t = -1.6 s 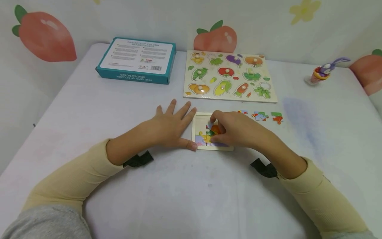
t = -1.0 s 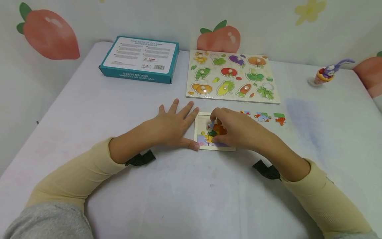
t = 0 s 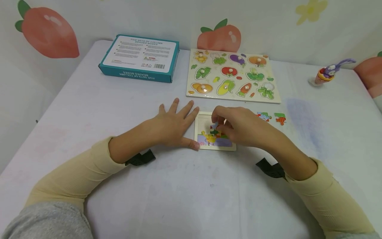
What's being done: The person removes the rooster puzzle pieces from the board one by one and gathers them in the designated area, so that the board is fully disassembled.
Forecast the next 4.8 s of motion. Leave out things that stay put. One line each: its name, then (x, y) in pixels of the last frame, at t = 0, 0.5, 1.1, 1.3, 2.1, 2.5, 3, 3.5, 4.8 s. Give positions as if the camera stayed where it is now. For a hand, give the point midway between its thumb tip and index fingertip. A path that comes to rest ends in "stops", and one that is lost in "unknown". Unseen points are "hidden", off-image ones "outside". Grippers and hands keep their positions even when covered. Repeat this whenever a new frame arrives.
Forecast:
green and blue rooster body puzzle piece: (215, 129) (220, 125) (257, 132) (267, 133) (265, 132) (266, 133) hidden hidden hidden
right hand: (215, 128) (219, 123) (257, 130) (268, 131) (265, 136) (266, 138) (259, 136) (228, 137) (227, 133)

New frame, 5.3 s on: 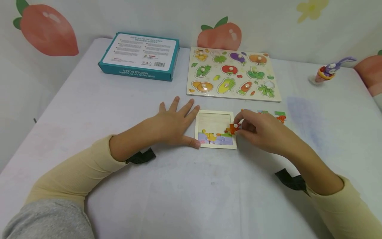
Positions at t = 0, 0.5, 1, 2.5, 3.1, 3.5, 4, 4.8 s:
orange rooster tail puzzle piece: (234, 129) (250, 132) (269, 133) (281, 135) stops
right hand: (236, 131) (255, 133) (273, 135) (285, 136) (264, 134) (220, 137) (204, 140) (203, 139)

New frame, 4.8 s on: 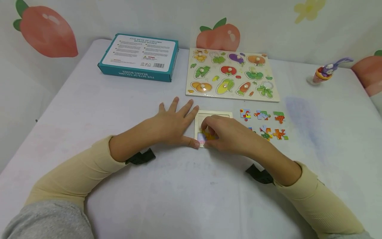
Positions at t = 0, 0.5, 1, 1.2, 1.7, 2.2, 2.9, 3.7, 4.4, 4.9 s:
purple, pink and yellow corner puzzle piece: (202, 137) (202, 136) (202, 137) (202, 137) (206, 136) (228, 143) (249, 155) (247, 157) stops
right hand: (202, 140) (201, 138) (201, 136) (200, 139) (207, 132) (229, 142) (250, 154) (244, 153) (223, 143) (217, 142)

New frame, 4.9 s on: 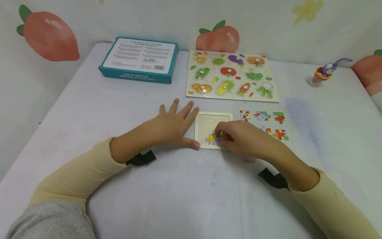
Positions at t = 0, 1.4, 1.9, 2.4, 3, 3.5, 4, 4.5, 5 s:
yellow rooster feet puzzle piece: (213, 139) (213, 139) (213, 139) (213, 140) (237, 144) (260, 147) (268, 145) (267, 152) (268, 154)
right hand: (217, 142) (216, 142) (216, 142) (217, 143) (241, 148) (268, 153) (273, 147) (274, 151) (272, 153)

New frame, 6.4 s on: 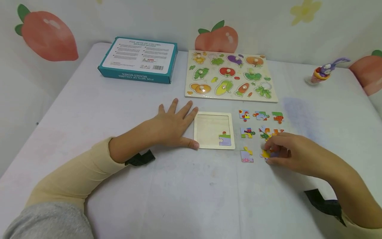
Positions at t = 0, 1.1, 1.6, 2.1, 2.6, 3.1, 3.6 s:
right hand: (266, 159) (226, 144) stops

